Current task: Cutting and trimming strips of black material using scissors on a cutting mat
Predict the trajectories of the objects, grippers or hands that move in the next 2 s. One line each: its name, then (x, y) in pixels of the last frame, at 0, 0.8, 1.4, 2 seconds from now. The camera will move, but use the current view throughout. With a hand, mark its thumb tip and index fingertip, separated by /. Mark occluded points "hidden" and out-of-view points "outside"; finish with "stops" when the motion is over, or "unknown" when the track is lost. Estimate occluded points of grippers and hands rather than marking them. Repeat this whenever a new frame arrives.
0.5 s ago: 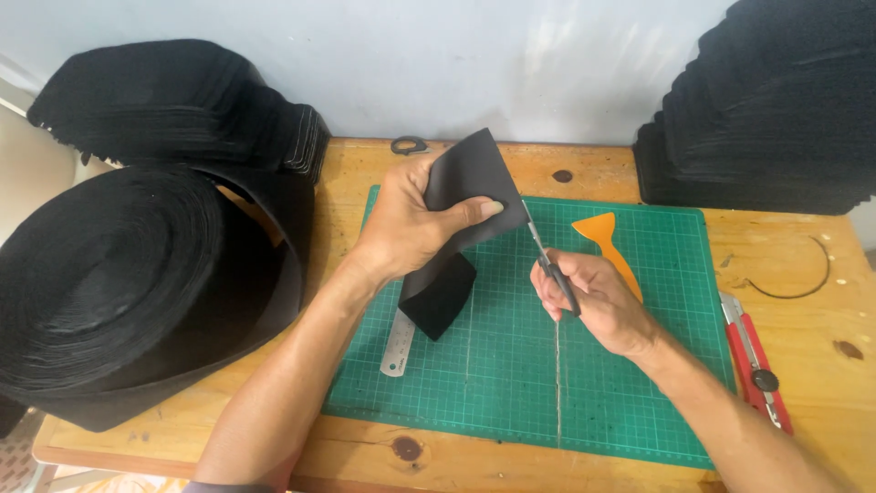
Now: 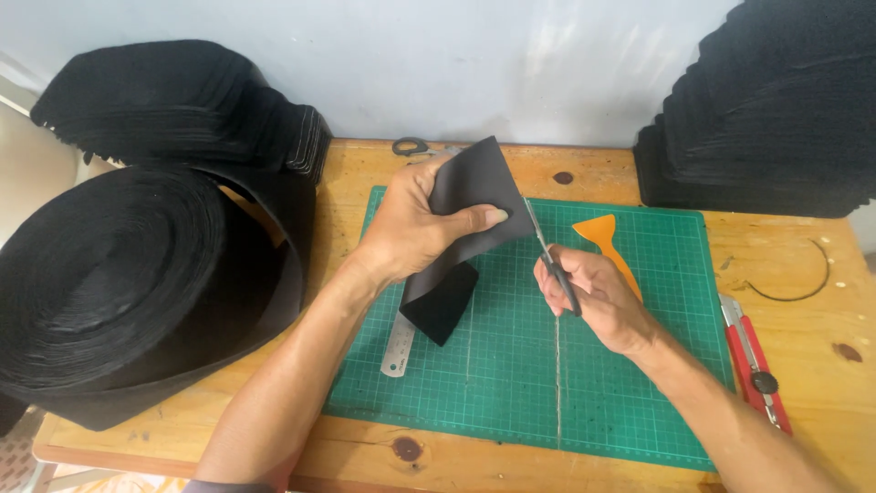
black material strip: (469, 226) (476, 236) (481, 255) (481, 259)
left hand: (503, 214)/(493, 192) (514, 230)/(505, 206) (525, 252)/(518, 222) (524, 242)/(519, 229)

